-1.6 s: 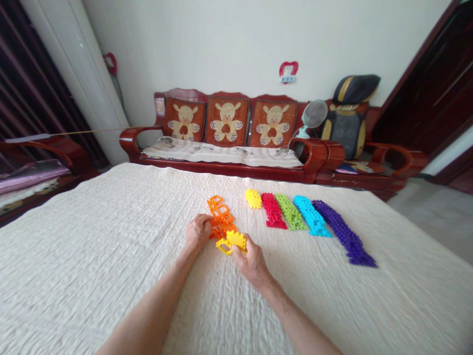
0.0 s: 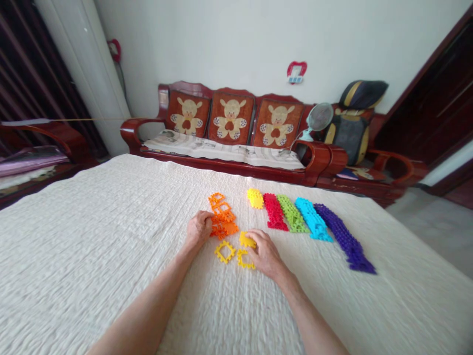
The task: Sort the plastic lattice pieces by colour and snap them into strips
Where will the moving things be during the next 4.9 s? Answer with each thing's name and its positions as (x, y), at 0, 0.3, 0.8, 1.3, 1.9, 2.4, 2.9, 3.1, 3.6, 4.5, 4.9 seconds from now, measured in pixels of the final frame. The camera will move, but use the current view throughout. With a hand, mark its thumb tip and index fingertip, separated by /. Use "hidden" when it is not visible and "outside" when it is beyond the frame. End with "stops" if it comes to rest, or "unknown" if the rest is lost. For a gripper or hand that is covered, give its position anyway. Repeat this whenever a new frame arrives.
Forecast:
yellow solid square lattice piece: (248, 240) (247, 239) (256, 204) (255, 201) (256, 201) (256, 201) (256, 201) (256, 201) (256, 201) hidden hidden
yellow open square lattice frame: (247, 258) (247, 258) (247, 258) (247, 258) (247, 258) (246, 262) (251, 246) (260, 232) (253, 245) (258, 213) (257, 204)
right hand: (252, 248)/(244, 236) (251, 247)/(245, 238) (259, 212)/(257, 198) (261, 209)/(255, 197) (250, 256)/(247, 247) (251, 258)/(246, 254) (256, 243)/(252, 239) (263, 236)/(259, 234) (254, 256)/(249, 251) (257, 221)/(252, 210) (258, 208)/(255, 196)

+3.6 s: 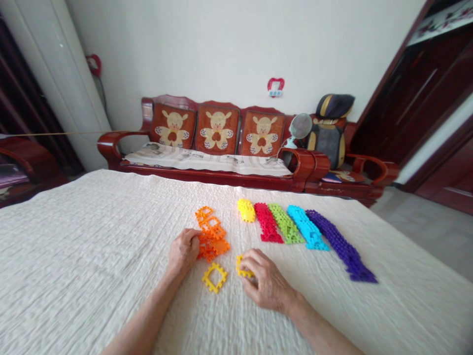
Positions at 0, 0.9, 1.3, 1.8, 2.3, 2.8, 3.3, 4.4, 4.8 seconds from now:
yellow open square lattice frame: (245, 266) (249, 227) (248, 216) (248, 217) (248, 217) (248, 217) (248, 217) hidden hidden
yellow open square lattice frame: (215, 277) (215, 277) (215, 277) (215, 277) (214, 280) (226, 283) (237, 272) (249, 221) (249, 221)
right hand: (249, 279)/(242, 273) (249, 236)/(243, 223) (249, 221)/(246, 207) (236, 276)/(227, 260) (217, 298)/(206, 282) (225, 300)/(218, 280) (234, 283)/(228, 262) (242, 247)/(233, 233) (240, 247)/(231, 238)

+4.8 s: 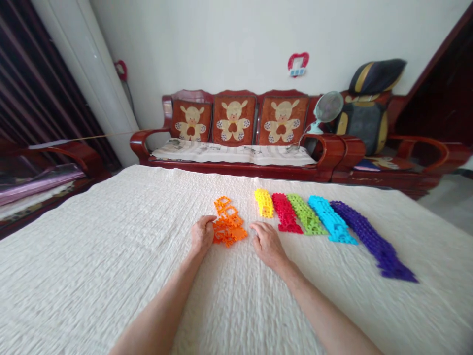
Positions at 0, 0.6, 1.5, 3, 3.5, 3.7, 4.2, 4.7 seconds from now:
orange open square lattice frame: (222, 202) (222, 202) (236, 201) (246, 195) (246, 195) (245, 195) (243, 201) (247, 205)
left hand: (208, 223)/(217, 219) (207, 218)/(212, 212) (231, 203)/(235, 197) unknown

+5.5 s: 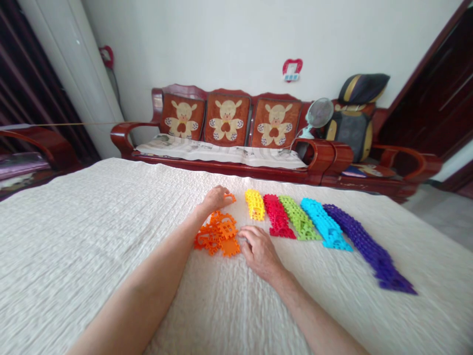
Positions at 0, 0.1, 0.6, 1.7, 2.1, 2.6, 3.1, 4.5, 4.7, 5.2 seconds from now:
orange open square lattice frame: hidden hidden hidden hidden hidden (229, 209) (232, 211) (234, 192) stops
left hand: (230, 200)/(227, 193) (228, 202)/(227, 200) (228, 197)/(230, 197) (228, 195)/(231, 193) (225, 216)/(226, 213) (226, 204)/(226, 206) (230, 216)/(231, 207) (229, 200)/(233, 195) (226, 222)/(233, 215) (226, 237)/(236, 224)

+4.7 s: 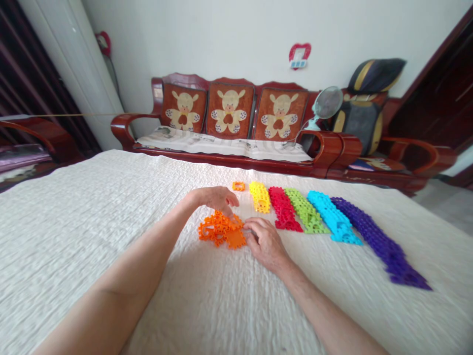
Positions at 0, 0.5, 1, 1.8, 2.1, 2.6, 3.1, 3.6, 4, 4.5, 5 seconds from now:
orange open square lattice frame: (234, 223) (235, 216) (233, 207) (233, 202) (234, 199) (239, 182) stops
orange solid square lattice piece: (236, 240) (236, 240) (236, 240) (236, 240) (236, 240) (236, 240) (236, 240) (236, 240) (231, 240) (234, 212) (233, 199)
left hand: (230, 214)/(237, 207) (231, 229)/(241, 216) (235, 222)/(236, 212) (233, 209)/(237, 197) (231, 203)/(235, 196) (239, 187)/(239, 181) (227, 189)/(229, 183) (226, 213)/(230, 204) (228, 232)/(234, 225) (228, 205)/(231, 209) (228, 197)/(230, 193)

